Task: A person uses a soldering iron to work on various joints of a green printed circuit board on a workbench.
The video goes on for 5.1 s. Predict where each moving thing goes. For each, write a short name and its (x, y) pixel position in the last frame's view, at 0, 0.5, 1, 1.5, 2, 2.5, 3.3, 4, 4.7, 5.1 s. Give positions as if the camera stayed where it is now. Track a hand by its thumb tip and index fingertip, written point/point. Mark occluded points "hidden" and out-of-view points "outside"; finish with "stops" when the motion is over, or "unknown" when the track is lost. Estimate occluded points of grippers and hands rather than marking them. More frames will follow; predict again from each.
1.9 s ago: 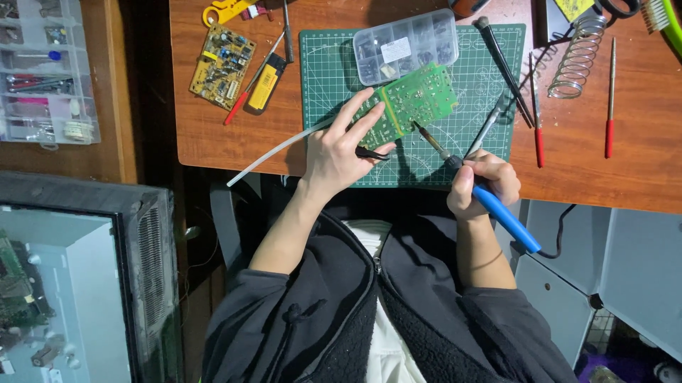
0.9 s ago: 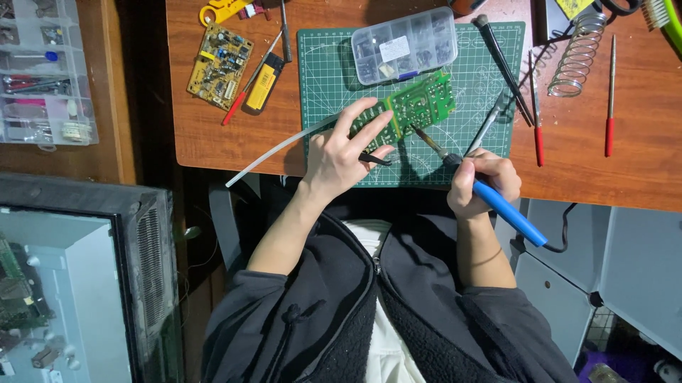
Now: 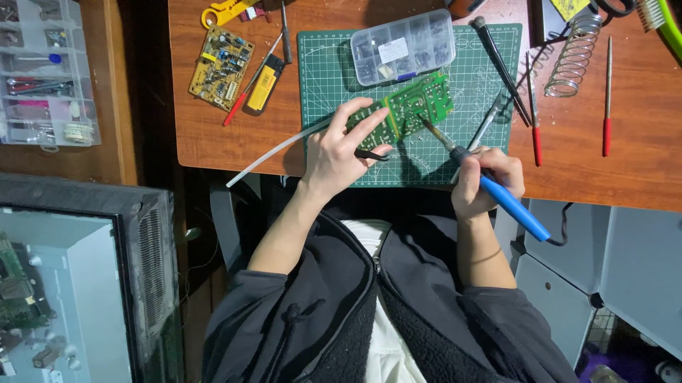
blue-handled soldering iron: (484, 180) (470, 187) (473, 191) (487, 187) (488, 187) (487, 186) (488, 185) (483, 189) (471, 187) (471, 187)
black tweezers: (369, 154) (368, 152) (366, 151) (366, 155) (357, 141) (362, 139) (368, 144) (370, 143) (367, 142) (361, 133)
left hand: (390, 142)/(388, 111) (388, 144)/(385, 101) (387, 142)/(381, 101) (389, 143)/(381, 113) (386, 143)/(389, 131) (382, 136)/(386, 130) (388, 141)/(391, 135) (388, 139)/(387, 137) (387, 137)/(387, 134) (377, 130)/(382, 120)
right hand: (472, 153)/(476, 166) (455, 158)/(460, 175) (461, 162)/(461, 177) (484, 162)/(483, 171) (485, 163)/(484, 171) (482, 162)/(482, 171) (481, 161)/(482, 171) (472, 160)/(474, 176) (455, 160)/(460, 172) (455, 159)/(459, 171)

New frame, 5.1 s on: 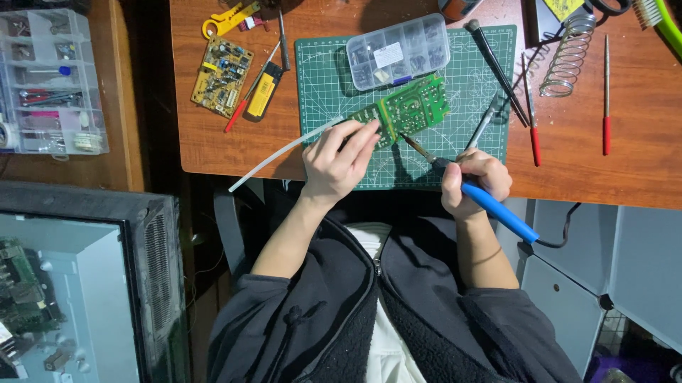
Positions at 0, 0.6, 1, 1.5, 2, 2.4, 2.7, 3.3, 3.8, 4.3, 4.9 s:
blue-handled soldering iron: (469, 188) (469, 187) (473, 183) (476, 177) (488, 170) (483, 172) (485, 174) (484, 174) (480, 175) (480, 177) (475, 182)
black tweezers: (357, 137) (351, 120) (353, 117) (352, 115) (351, 113) (352, 113) (352, 113) (352, 115) stops
left hand: (374, 134)/(378, 124) (388, 142)/(375, 109) (391, 147)/(373, 106) (390, 145)/(372, 106) (391, 143)/(369, 107) (391, 144)/(369, 108) (391, 143)/(370, 107) (389, 144)/(371, 108) stops
right hand: (452, 161)/(456, 173) (452, 159)/(457, 170) (458, 157)/(462, 169) (462, 153)/(467, 163) (481, 146)/(479, 157) (475, 148)/(476, 160) (476, 147)/(477, 159) (477, 147)/(478, 159) (470, 150)/(470, 162) (468, 153)/(469, 164) (463, 156)/(467, 168)

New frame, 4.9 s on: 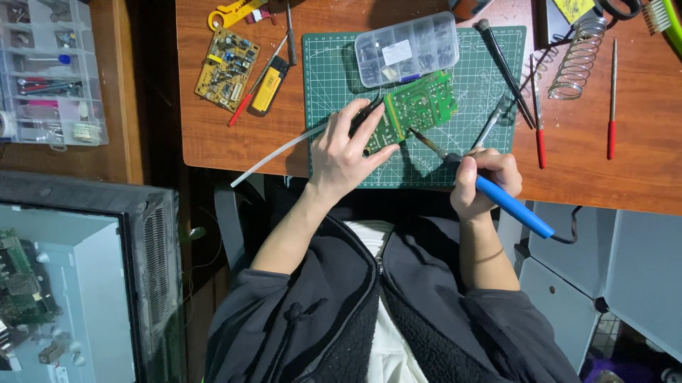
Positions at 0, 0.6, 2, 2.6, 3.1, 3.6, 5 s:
blue-handled soldering iron: (481, 183) (486, 179) (483, 184) (480, 187) (478, 190) (480, 187) (496, 174)
right hand: (469, 156)/(472, 168) (476, 152)/(476, 166) (473, 156)/(476, 170) (470, 160)/(472, 172) (465, 161)/(467, 175) (471, 160)/(472, 174) (474, 160)/(490, 156)

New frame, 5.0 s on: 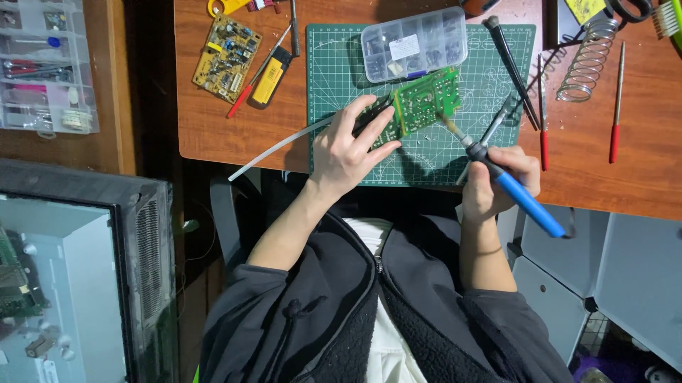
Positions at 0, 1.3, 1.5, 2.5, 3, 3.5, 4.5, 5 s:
blue-handled soldering iron: (500, 176) (482, 191) stops
right hand: (478, 160)/(494, 157) (469, 166)/(470, 172) (467, 165)/(469, 170) (468, 168)/(469, 169) (463, 165)/(465, 168) (463, 165)/(465, 166) (472, 168)/(476, 170) (468, 165)/(471, 169)

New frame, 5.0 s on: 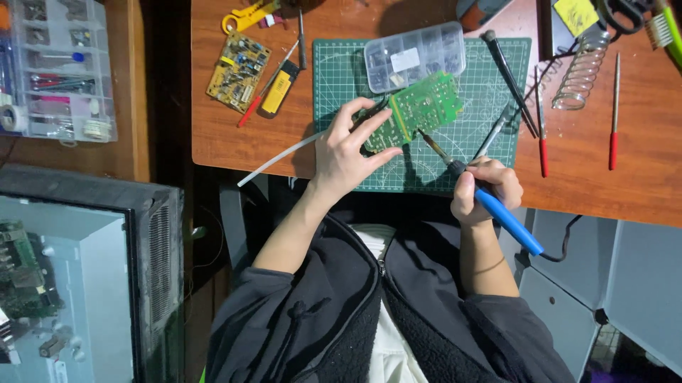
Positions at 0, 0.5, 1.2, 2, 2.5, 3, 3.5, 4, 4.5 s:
blue-handled soldering iron: (481, 194) (479, 191) (493, 205) (483, 200) (477, 194) stops
right hand: (468, 171)/(471, 174) (468, 171)/(470, 172) (481, 182)/(483, 187) (471, 178)/(472, 182) (464, 172)/(466, 173) stops

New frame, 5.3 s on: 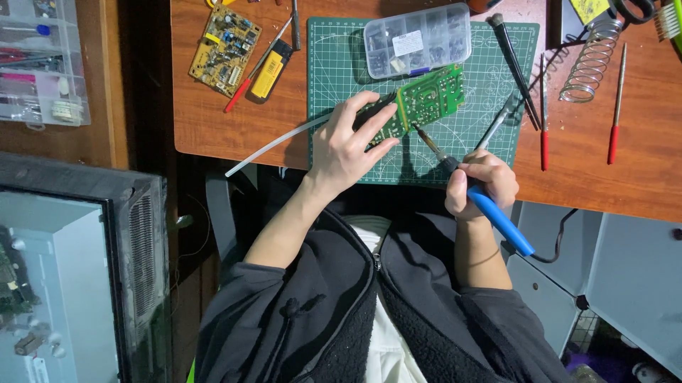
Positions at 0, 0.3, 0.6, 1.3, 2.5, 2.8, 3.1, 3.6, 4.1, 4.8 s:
right hand: (458, 167)/(460, 167) (459, 166)/(460, 167) (459, 167)/(460, 169) (472, 168)/(471, 170) (479, 161)/(478, 169) (475, 164)/(475, 172) (470, 164)/(469, 171) (460, 168)/(462, 169) (470, 163)/(469, 168) (471, 160)/(473, 169)

